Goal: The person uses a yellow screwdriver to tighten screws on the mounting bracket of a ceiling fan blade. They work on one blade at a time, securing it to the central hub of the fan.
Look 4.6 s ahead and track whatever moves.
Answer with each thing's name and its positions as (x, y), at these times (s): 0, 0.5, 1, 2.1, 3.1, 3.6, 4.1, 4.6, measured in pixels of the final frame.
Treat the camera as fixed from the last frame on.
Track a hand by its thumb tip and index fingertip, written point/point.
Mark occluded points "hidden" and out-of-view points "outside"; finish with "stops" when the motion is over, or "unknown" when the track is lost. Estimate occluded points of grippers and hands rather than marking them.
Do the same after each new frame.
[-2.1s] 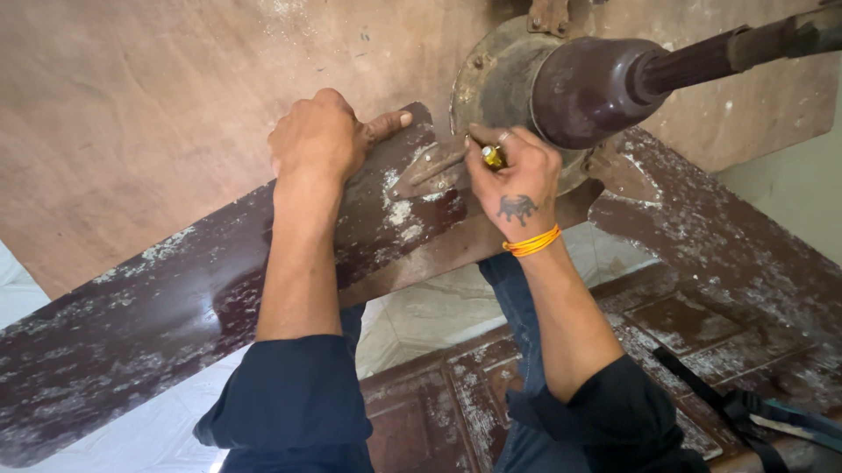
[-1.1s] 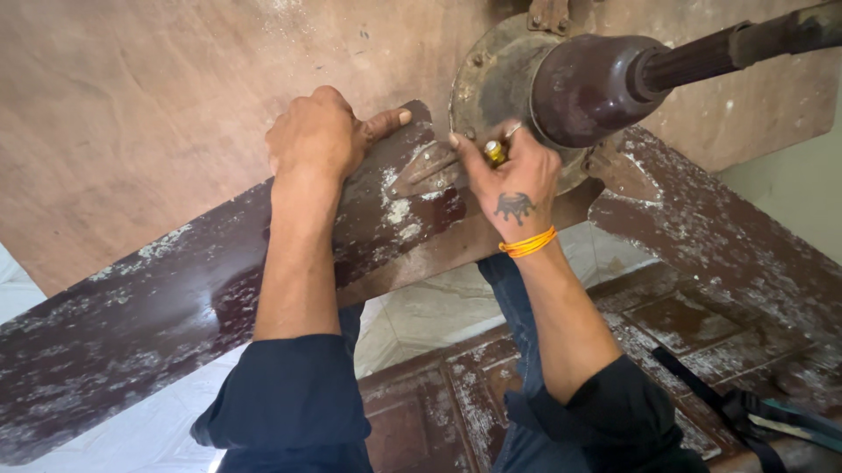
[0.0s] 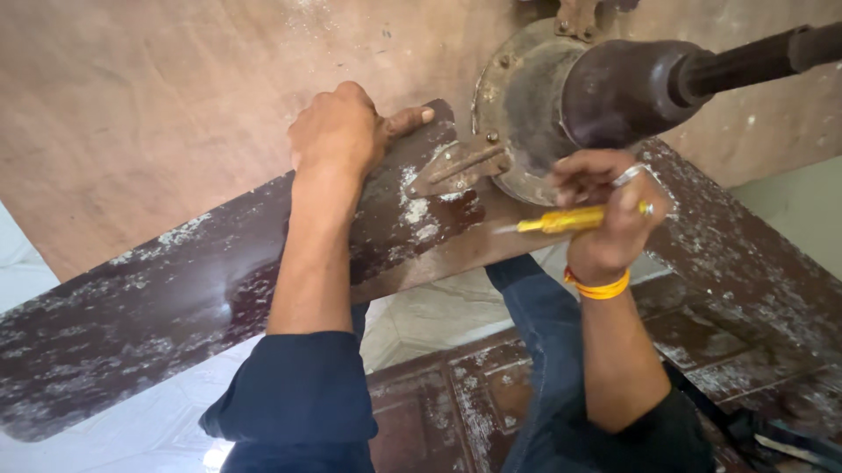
yellow screwdriver: (568, 219) (578, 177) (578, 173) (553, 149) (555, 137) (536, 146) (544, 152) (528, 144)
left hand: (431, 115)/(359, 118) (429, 117)/(362, 137) (430, 118)/(360, 132) (428, 120)/(365, 134) (430, 120)/(362, 138) (423, 119)/(350, 120) (432, 116)/(363, 128) (428, 118)/(357, 126)
right hand: (624, 178)/(577, 166) (559, 170)/(571, 159) (558, 159)/(568, 155) (534, 146)/(563, 136) (537, 135)/(568, 113) (511, 138)/(534, 131) (512, 130)/(549, 136) (507, 147)/(513, 122)

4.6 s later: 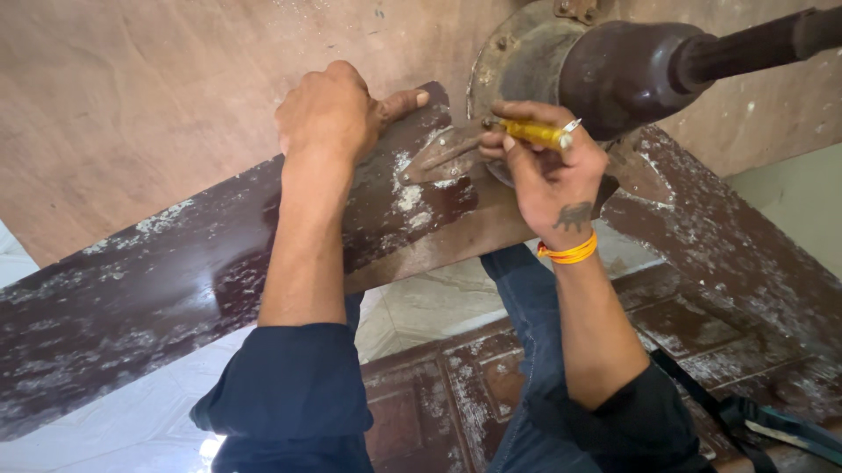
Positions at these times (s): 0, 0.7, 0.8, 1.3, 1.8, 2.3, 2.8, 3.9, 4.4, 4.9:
yellow screwdriver: (529, 131) (538, 116) (537, 119) (545, 151) (585, 148) (569, 139) (566, 139) (569, 125) (574, 115) (568, 118)
right hand: (507, 135)/(514, 108) (498, 114)/(526, 105) (496, 112)/(528, 109) (498, 115)/(531, 150) (559, 127)/(561, 100) (558, 130)/(548, 113) (548, 122)/(539, 124) (560, 118)/(580, 93) (560, 115)/(582, 85) (556, 120)/(582, 84)

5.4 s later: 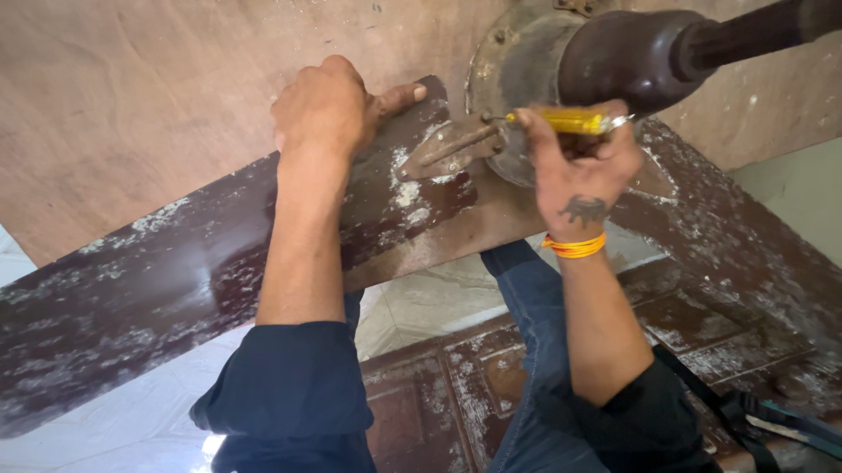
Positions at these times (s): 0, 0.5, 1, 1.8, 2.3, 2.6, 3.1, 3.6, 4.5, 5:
yellow screwdriver: (559, 121) (581, 129) (576, 135) (572, 130) (571, 128) (566, 134) (556, 139) (581, 156) (560, 126) (556, 119)
left hand: (423, 98)/(348, 100) (424, 96)/(351, 111) (423, 95)/(349, 106) (425, 98)/(352, 108) (425, 97)/(355, 115) (423, 96)/(353, 108) (421, 98)/(349, 108) (421, 96)/(350, 104) (423, 95)/(346, 100) (426, 95)/(346, 94)
right hand: (532, 111)/(560, 119) (568, 119)/(601, 108) (562, 141)/(594, 103) (550, 131)/(578, 109) (544, 123)/(578, 115) (539, 125)/(576, 122) (516, 130)/(551, 130) (553, 122)/(576, 142) (531, 129)/(552, 104) (523, 124)/(543, 104)

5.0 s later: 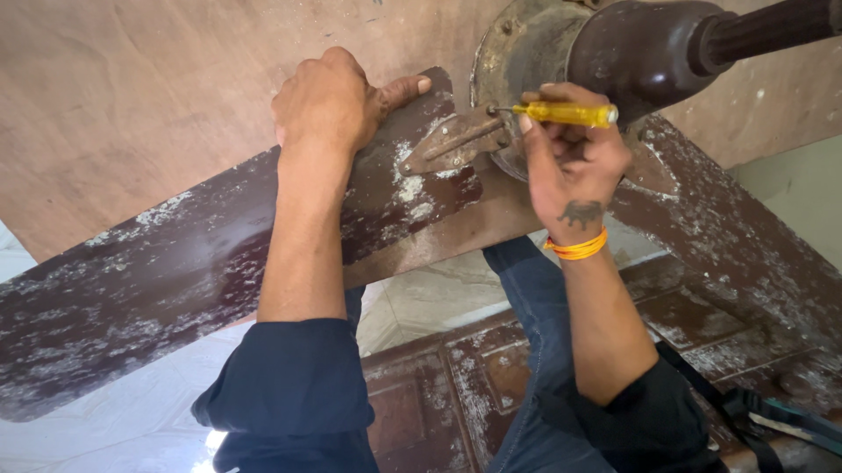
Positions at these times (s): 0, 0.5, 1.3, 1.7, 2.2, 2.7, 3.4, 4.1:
yellow screwdriver: (560, 113) (589, 142) (578, 126) (574, 134) (577, 145) (575, 147) (562, 132) (577, 141)
left hand: (429, 90)/(348, 89) (431, 87)/(347, 87) (428, 93)/(351, 104) (426, 93)/(356, 110) (427, 91)/(352, 104) (428, 90)/(352, 101) stops
right hand: (527, 119)/(547, 98) (557, 112)/(572, 133) (548, 138)/(569, 103) (553, 145)/(556, 126) (556, 144)/(569, 117) (558, 156)/(563, 132) (523, 126)/(547, 124) (527, 116)/(557, 141)

